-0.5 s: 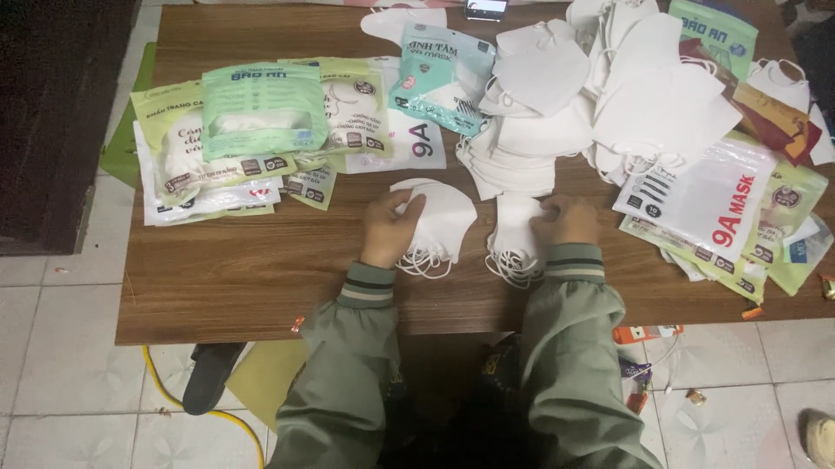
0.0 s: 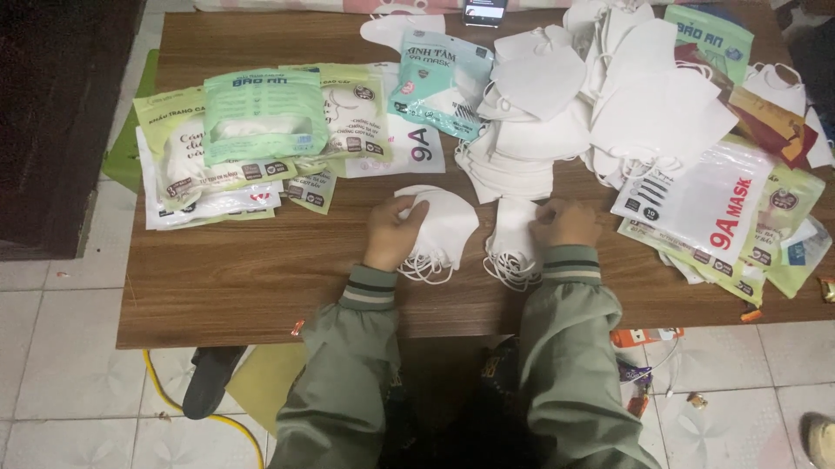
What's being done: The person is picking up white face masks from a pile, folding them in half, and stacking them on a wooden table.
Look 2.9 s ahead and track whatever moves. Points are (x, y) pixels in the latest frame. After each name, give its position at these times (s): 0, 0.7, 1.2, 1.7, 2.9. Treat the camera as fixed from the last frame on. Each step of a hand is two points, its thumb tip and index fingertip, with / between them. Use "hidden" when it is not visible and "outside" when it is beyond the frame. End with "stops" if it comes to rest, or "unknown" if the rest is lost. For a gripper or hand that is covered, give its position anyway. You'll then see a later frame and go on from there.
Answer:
stack of white face masks: (514, 234) (514, 230) (472, 232) (460, 240) (459, 248)
left hand: (425, 201)/(424, 201) (420, 198)/(417, 195) (431, 198)/(436, 198) (437, 204)/(440, 201) (435, 206)/(435, 205)
right hand: (538, 223)/(542, 215) (537, 204)/(538, 197) (489, 207)/(489, 205) (474, 216)/(474, 210) (468, 227)/(469, 223)

